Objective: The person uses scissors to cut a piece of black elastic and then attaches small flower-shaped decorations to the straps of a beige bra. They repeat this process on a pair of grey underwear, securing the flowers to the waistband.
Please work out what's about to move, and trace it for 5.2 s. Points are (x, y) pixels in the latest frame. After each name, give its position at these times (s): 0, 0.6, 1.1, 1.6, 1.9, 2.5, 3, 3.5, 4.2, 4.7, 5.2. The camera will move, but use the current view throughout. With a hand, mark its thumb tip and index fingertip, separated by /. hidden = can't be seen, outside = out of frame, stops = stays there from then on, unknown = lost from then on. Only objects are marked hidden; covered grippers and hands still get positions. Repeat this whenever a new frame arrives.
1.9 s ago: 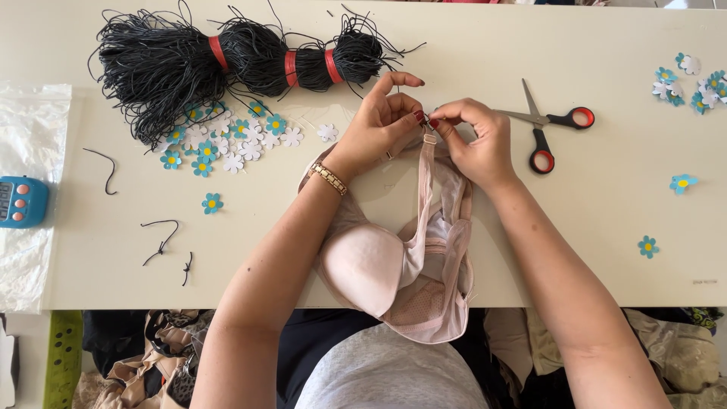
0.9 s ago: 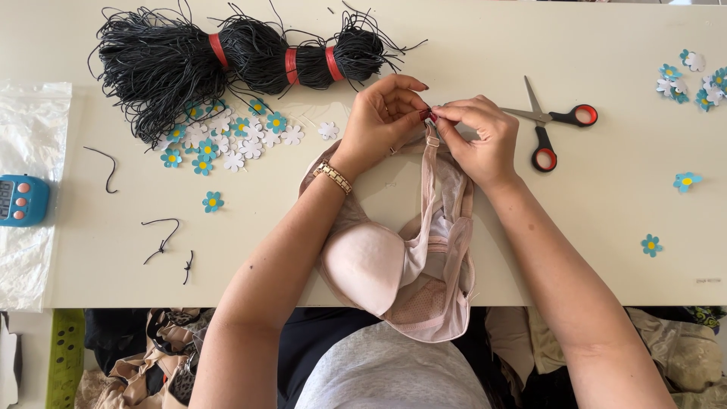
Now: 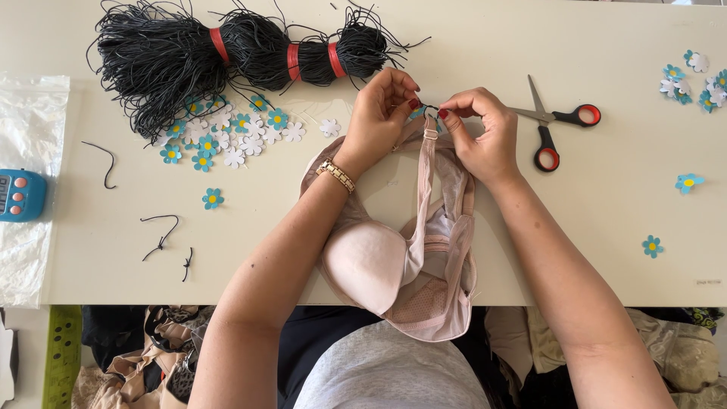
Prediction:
short black elastic cord: (431, 107) (432, 108) (433, 107) (432, 112) (432, 116) (435, 121) (435, 123) (435, 128) (437, 126) (435, 117) (432, 127)
left hand: (409, 104)/(414, 92) (412, 104)/(418, 90) (419, 96)/(409, 86) (419, 97)/(413, 86) (427, 109)/(423, 82) (436, 112)/(421, 74) (431, 115)/(421, 76) (436, 120)/(427, 76) (432, 120)/(425, 73) (429, 114)/(421, 79) (435, 114)/(432, 88)
right hand: (446, 109)/(443, 111) (448, 109)/(450, 111) (448, 107)/(451, 107) (450, 106)/(452, 106) (442, 111)/(444, 103) (438, 112)/(440, 108) (437, 113)/(438, 112) (437, 119)/(440, 117) (440, 112)/(442, 116) (434, 119)/(439, 112) (433, 122)/(454, 110)

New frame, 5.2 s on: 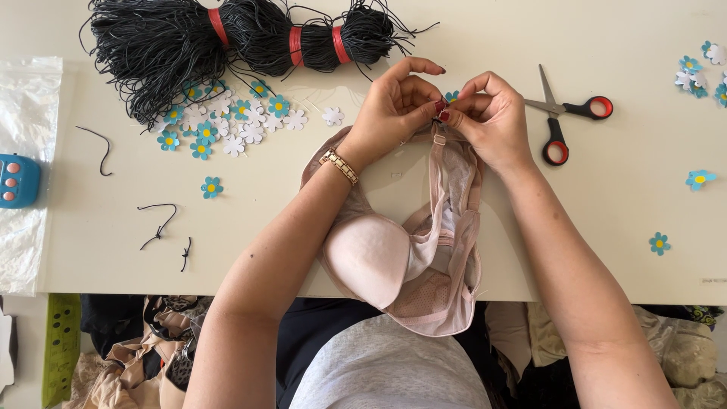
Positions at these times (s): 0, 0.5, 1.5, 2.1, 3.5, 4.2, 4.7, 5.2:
left hand: (442, 104)/(439, 76) (432, 94)/(426, 63) (436, 100)/(426, 63) (440, 104)/(429, 69) (442, 106)/(434, 97) (430, 106)/(432, 98) (424, 103)/(428, 94) (447, 100)/(435, 80)
right hand: (439, 112)/(462, 99) (441, 110)/(444, 98) (441, 107)/(441, 98) (440, 107)/(442, 104) (458, 110)/(466, 113) (450, 132)/(458, 132) (459, 130)/(458, 132) (459, 112)/(460, 110)

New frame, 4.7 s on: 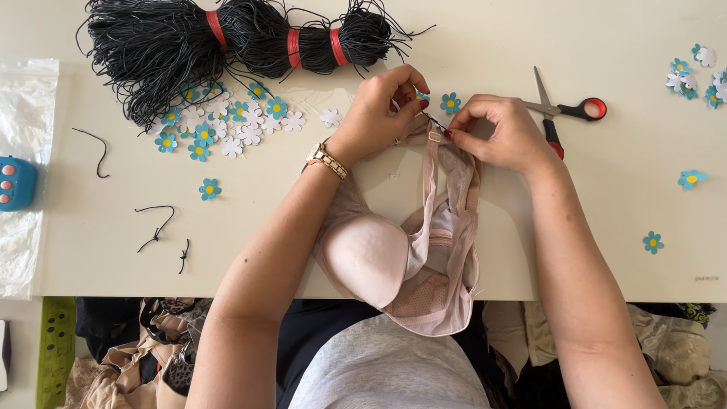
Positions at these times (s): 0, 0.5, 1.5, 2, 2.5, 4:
short black elastic cord: (440, 127) (442, 116) (438, 108) (438, 112) (443, 114) (436, 108)
left hand: (421, 105)/(424, 96) (444, 102)/(432, 82) (428, 101)/(427, 77) (435, 105)/(418, 59) (440, 115)/(429, 69) (423, 106)/(416, 56)
right hand: (456, 132)/(454, 134) (455, 114)/(457, 112) (448, 104)/(445, 99) (441, 107)/(438, 101) (444, 103)/(444, 103) (454, 98)/(451, 104)

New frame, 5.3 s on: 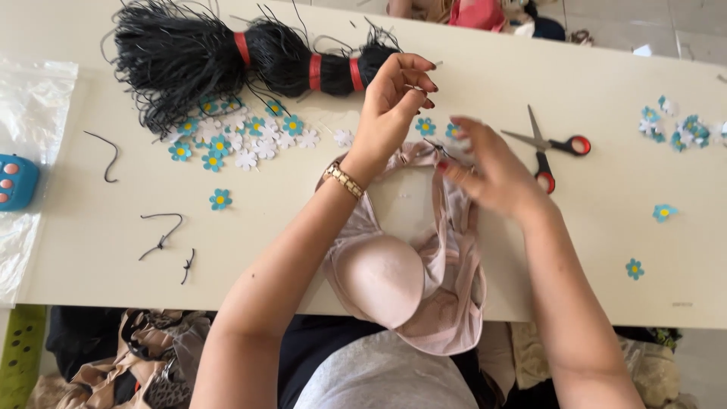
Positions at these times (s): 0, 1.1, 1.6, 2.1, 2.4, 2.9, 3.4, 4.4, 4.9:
beige bra: (409, 268) (455, 230) (426, 176) outside outside hidden hidden hidden hidden
left hand: (417, 93)/(430, 71) (353, 262)/(411, 186) (394, 194)/(407, 163) (347, 176)/(355, 141) (332, 193)/(347, 174) (352, 231)/(341, 193) (195, 343)/(187, 352) (237, 378)/(210, 398) (317, 386)/(340, 332)
right hand: (441, 164)/(451, 119) (518, 205)/(494, 157) (486, 203)/(481, 144) unknown

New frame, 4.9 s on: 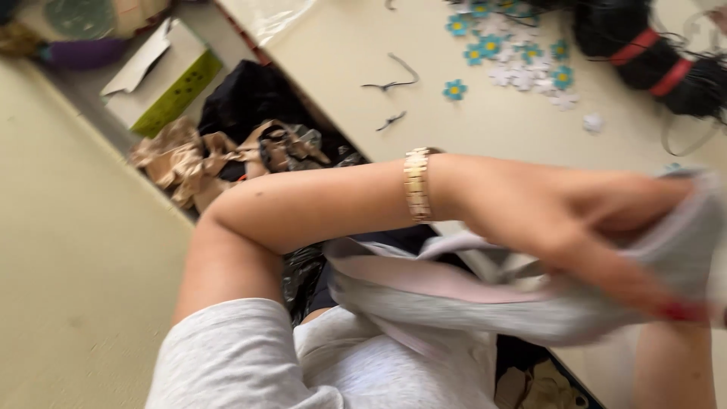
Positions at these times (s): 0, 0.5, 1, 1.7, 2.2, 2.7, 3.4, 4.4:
grey underwear with pink trim: (523, 295) (665, 264) (603, 265) (609, 276) (579, 258) stops
left hand: (669, 303)/(691, 279) outside (560, 242)/(561, 210) (617, 279)/(673, 260) (605, 205)/(612, 190) outside (692, 144)/(680, 141) (703, 225)/(715, 222)
right hand: (686, 202)/(687, 186) outside (702, 301)/(723, 267) outside unknown

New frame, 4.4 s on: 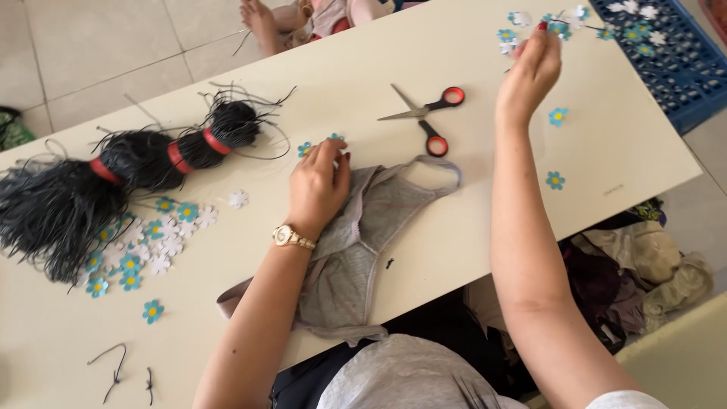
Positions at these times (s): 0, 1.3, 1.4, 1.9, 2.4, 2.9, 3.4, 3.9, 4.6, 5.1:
curved black elastic cord: hidden hidden hidden hidden (374, 157) (375, 136) (375, 113) (376, 89) (358, 109) (345, 122)
blue and white flower decoration: (508, 48) (494, 53) (489, 55) (424, 51) (332, 143) stops
left hand: (344, 155)/(344, 148) (340, 162)/(342, 150) (340, 161)/(342, 150) (339, 156)/(340, 147) (322, 140)/(332, 148) (326, 148)/(305, 126) (329, 150)/(304, 123) (325, 146)/(328, 126) (317, 145)/(308, 129) (314, 148)/(297, 126)
right hand: (544, 32)/(524, 54) (499, 58)/(514, 54) (499, 58)/(511, 56) (431, 55)/(446, 67) (343, 131)/(365, 153) (345, 139)/(375, 144) (341, 142)/(373, 128) (361, 103)/(366, 121) (344, 118)/(350, 119) (339, 128)/(343, 125)

